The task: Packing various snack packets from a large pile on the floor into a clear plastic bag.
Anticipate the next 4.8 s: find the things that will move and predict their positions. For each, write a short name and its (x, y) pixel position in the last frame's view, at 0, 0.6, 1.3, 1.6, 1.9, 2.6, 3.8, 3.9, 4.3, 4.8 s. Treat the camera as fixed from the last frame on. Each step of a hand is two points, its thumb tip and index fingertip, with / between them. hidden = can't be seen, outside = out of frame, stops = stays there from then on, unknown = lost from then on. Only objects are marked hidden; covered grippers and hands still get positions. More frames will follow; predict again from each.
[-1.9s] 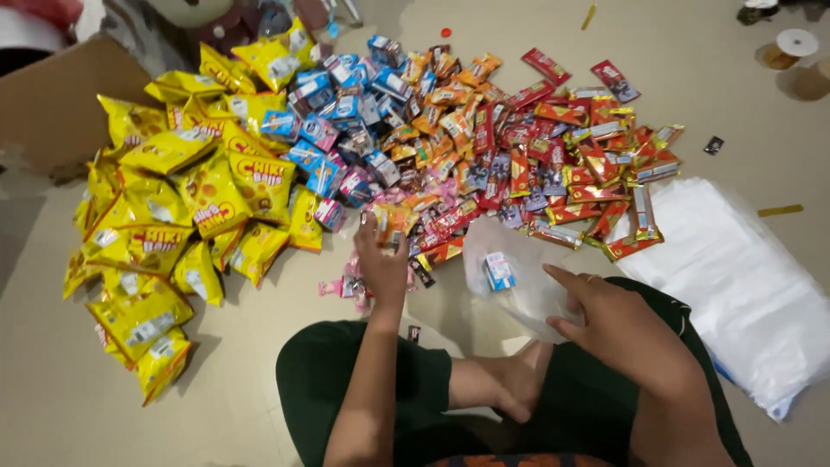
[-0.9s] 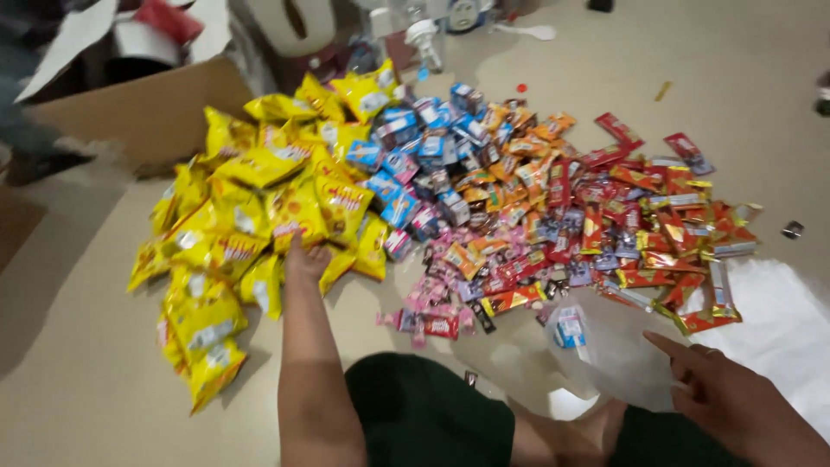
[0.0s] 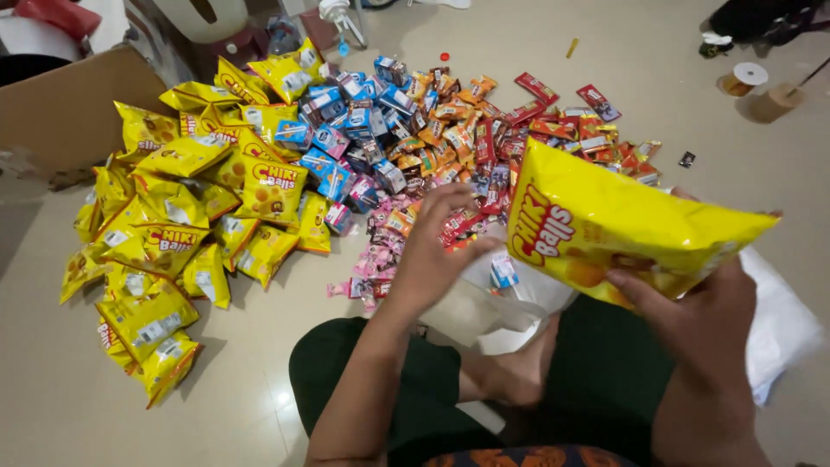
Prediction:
clear plastic bag: (512, 301) (514, 286) (509, 317) (514, 345) (524, 331) (531, 326) (500, 302) (498, 305) (511, 306) (514, 355)
yellow Chiki Balls packet: (622, 227) (536, 272) (510, 307) (511, 324) (524, 310) (524, 294) (475, 280) (473, 276) (471, 277) (482, 328)
red and gold wafer bar: (626, 248) (626, 248) (626, 248) (626, 248) (626, 248) (627, 227) (495, 304) (492, 301) (491, 300) (497, 339)
red snack packet: hidden hidden hidden hidden hidden hidden hidden hidden (493, 182) (593, 352)
left hand: (496, 246)/(481, 217) (482, 246)/(493, 223) (458, 341)/(460, 301) (462, 338)/(468, 312) (476, 341)/(487, 302) (503, 361)/(499, 302) (459, 344)/(448, 296) (461, 347)/(449, 293) (472, 351)/(458, 294) (484, 392)/(469, 325)
right hand: (607, 274)/(672, 202) (529, 291)/(546, 255) (569, 275)/(543, 275) (560, 303)/(537, 303) (638, 217)/(635, 209) (635, 238)/(655, 218) (496, 211)/(492, 197) (491, 218)/(484, 197) (504, 182)/(494, 186) (668, 373)/(634, 346)

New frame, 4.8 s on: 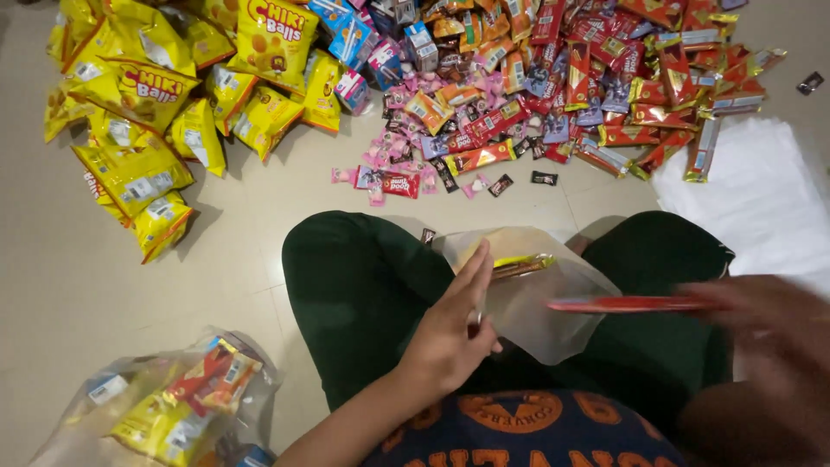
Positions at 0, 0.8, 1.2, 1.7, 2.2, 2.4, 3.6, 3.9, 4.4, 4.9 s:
clear plastic bag: (538, 292) (506, 167) (453, 147) (456, 147) (428, 236) (445, 252) (454, 260) (487, 253) (486, 266) (491, 264)
yellow Chiki Balls packet: (516, 263) (483, 198) (453, 170) (454, 173) (445, 226) (446, 226) (445, 231) (463, 236) (479, 239) (485, 238)
red and gold wafer bar: (523, 270) hidden hidden hidden hidden hidden hidden (471, 252) hidden hidden
red snack packet: (632, 305) (501, 227) (469, 187) (469, 197) hidden hidden hidden (475, 254) hidden hidden
small blue milk carton: hidden (461, 253) (457, 234) (451, 233) hidden hidden hidden hidden hidden hidden
small pink candy: hidden hidden hidden hidden hidden hidden (473, 192) (552, 133) (483, 239) hidden
small black candy: (543, 178) (543, 178) (543, 178) (543, 178) (543, 178) (543, 178) hidden hidden hidden (461, 255)
left hand: (493, 324)/(493, 249) (449, 132)/(448, 93) (391, 118)/(394, 80) (377, 106)/(377, 66) (354, 247)/(367, 215) (368, 314)/(392, 276) (416, 291)/(427, 265) (461, 274)/(469, 227) (476, 277)/(473, 218) (472, 284)/(465, 216)
right hand: (719, 347)/(687, 309) (527, 220)/(548, 168) (505, 193)/(503, 186) (509, 204)/(508, 206) (538, 218)/(530, 212) (556, 175)/(550, 166) (474, 200)/(476, 191) (557, 138)/(548, 129) (503, 239)/(497, 211) (500, 262)/(489, 203)

